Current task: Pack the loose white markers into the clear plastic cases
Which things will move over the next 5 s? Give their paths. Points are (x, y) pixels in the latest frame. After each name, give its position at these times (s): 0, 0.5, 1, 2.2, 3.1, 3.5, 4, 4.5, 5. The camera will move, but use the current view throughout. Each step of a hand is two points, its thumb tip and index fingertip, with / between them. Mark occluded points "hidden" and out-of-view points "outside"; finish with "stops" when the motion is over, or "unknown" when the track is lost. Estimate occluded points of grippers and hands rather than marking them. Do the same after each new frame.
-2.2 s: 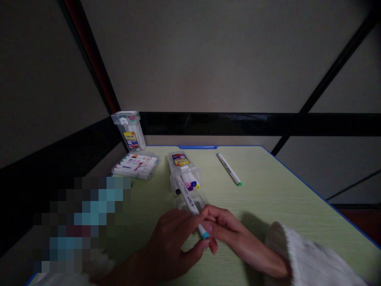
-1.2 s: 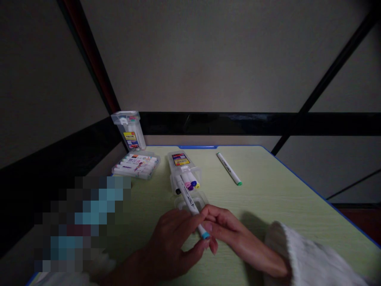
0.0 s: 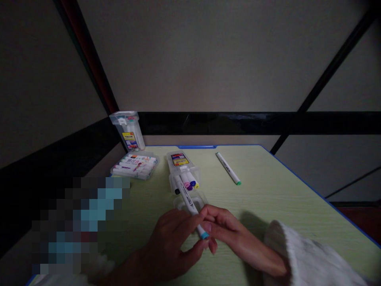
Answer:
white marker with light blue ends: (191, 207) (192, 207) (191, 207) (187, 199) (186, 194) (185, 192) (184, 189) (183, 187) (182, 185)
left hand: (205, 237)/(208, 216) (205, 237)/(208, 216) (204, 237)/(207, 218) (193, 221)/(198, 208) (191, 215)/(195, 202) (189, 213)/(194, 202) (186, 209)/(193, 199) (184, 208)/(192, 199) (183, 207)/(191, 197)
right hand: (198, 223)/(198, 233) (199, 224)/(199, 234) (199, 223)/(199, 233) (199, 227)/(186, 224) (200, 234)/(183, 216) (199, 236)/(185, 214) (198, 238)/(185, 212) (197, 239)/(184, 211) (198, 242)/(184, 211)

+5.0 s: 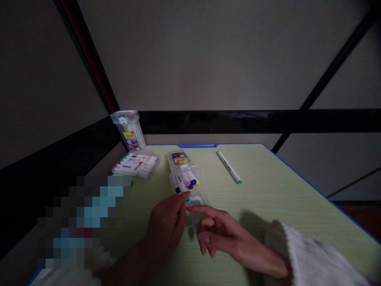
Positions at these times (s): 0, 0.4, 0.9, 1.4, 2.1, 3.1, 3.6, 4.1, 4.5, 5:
white marker with light blue ends: (182, 184) (181, 181) (181, 179) (180, 177) (179, 176) stops
left hand: (183, 205)/(191, 195) (182, 203)/(188, 194) (182, 202)/(188, 188) (180, 201)/(184, 192) (180, 203)/(186, 195) (185, 209)/(192, 212) (189, 215)/(199, 214) (189, 216)/(200, 213) (186, 213)/(195, 208) (187, 212)/(196, 212)
right hand: (198, 240)/(184, 210) (196, 242)/(184, 212) (197, 244)/(184, 214) (197, 244)/(184, 215) (196, 245)/(184, 217) (196, 245)/(186, 222) (199, 233)/(195, 221) (199, 234)/(195, 220) (199, 235)/(189, 216) (203, 216)/(206, 222)

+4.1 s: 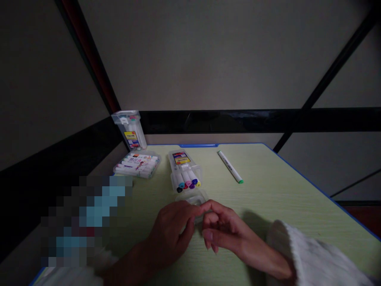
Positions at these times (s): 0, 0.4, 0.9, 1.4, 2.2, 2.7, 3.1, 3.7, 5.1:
right hand: (201, 233)/(197, 220) (200, 235)/(191, 216) (204, 216)/(207, 222) (214, 208)/(217, 215) (230, 188)/(230, 192) (235, 183)/(231, 178) (233, 183)/(231, 171) (232, 184)/(229, 176) (228, 184)/(225, 172)

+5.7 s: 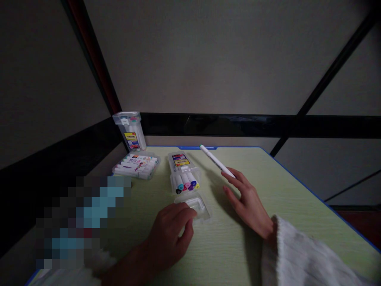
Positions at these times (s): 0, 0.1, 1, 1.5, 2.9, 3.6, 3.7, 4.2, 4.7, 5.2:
white marker with green ends: (219, 164) (218, 163) (201, 180) (192, 194) (190, 192) (190, 195) (190, 195) (191, 196) stops
left hand: (190, 217)/(198, 219) (190, 218)/(198, 220) (188, 217)/(197, 203) (189, 215)/(200, 193) (188, 213)/(198, 191) (188, 212)/(194, 188) (188, 213)/(194, 188) (188, 213)/(192, 187) (188, 214)/(194, 188) (188, 213)/(196, 190)
right hand: (226, 187)/(219, 173) (226, 188)/(218, 174) (229, 205)/(209, 193) (220, 215)/(201, 205) (219, 214)/(204, 197) (221, 218)/(204, 198) (220, 218)/(205, 198) (220, 219)/(204, 200) stops

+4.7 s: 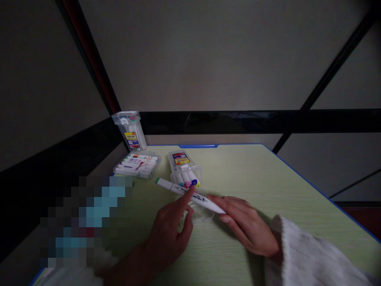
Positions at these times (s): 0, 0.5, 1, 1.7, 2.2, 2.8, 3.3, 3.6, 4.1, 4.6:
white marker with green ends: (191, 195) (191, 197) (193, 198) (193, 200) (193, 200) (193, 200) (193, 200) (194, 200) (194, 203) (195, 205)
left hand: (189, 213)/(194, 187) (189, 212)/(196, 189) (189, 212)/(198, 192) (188, 211)/(198, 193) (188, 212)/(196, 194) (188, 212)/(197, 193) (188, 211)/(197, 194) (188, 211)/(197, 194) (188, 212)/(196, 198) (188, 213)/(195, 200)
right hand: (223, 218)/(205, 198) (223, 220)/(204, 200) (223, 222)/(203, 202) (223, 223)/(204, 204) (222, 221)/(203, 204) (222, 223)/(203, 204) (222, 224)/(202, 204) (222, 222)/(202, 203) (216, 225)/(202, 206) (214, 224)/(206, 210)

